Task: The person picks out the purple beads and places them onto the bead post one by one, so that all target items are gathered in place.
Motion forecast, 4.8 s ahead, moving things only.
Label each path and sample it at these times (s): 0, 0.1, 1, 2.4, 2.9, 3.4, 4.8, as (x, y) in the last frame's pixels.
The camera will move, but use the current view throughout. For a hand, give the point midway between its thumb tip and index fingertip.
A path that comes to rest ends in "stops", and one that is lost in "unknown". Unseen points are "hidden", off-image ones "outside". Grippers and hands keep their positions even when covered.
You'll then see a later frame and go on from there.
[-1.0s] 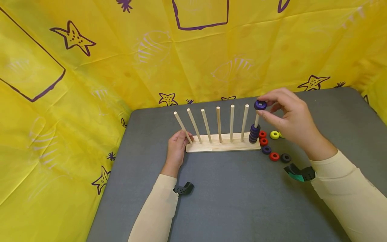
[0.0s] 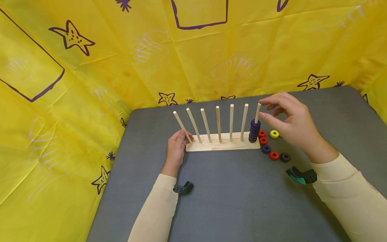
purple ring bead: (285, 157) (285, 157) (285, 157) (285, 157) (286, 155) (287, 152) (283, 147)
right hand: (260, 111) (261, 111) (283, 117) (280, 154) (282, 156) (283, 152) (280, 149)

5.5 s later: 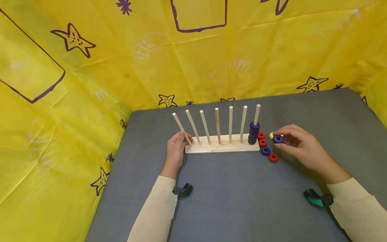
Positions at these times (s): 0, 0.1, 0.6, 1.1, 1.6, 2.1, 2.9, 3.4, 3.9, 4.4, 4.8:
purple ring bead: (278, 139) (278, 137) (276, 129) (274, 119) (271, 112) (265, 108) (259, 105) (256, 121) stops
right hand: (275, 142) (275, 140) (273, 132) (274, 124) (270, 116) (263, 113) (257, 108) (256, 111) (259, 112) (268, 112) (277, 114)

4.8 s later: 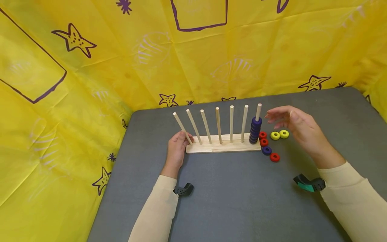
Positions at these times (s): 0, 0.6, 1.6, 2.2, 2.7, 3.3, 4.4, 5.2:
purple ring bead: (267, 150) (267, 150) (267, 150) (267, 150) (266, 150) (267, 150) (270, 145) (270, 143)
right hand: (278, 113) (273, 131) (265, 149) (266, 152) (265, 151) (265, 152) (267, 148) (267, 146)

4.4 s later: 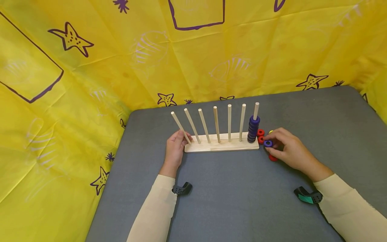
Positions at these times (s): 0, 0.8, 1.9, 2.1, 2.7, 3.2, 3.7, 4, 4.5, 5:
purple ring bead: (268, 143) (268, 141) (274, 133) (276, 131) (279, 121) (274, 110) (264, 103) (260, 102) (259, 104) (257, 105)
right hand: (265, 146) (265, 145) (272, 137) (275, 135) (278, 124) (272, 112) (263, 106) (257, 105) (256, 107) (255, 108)

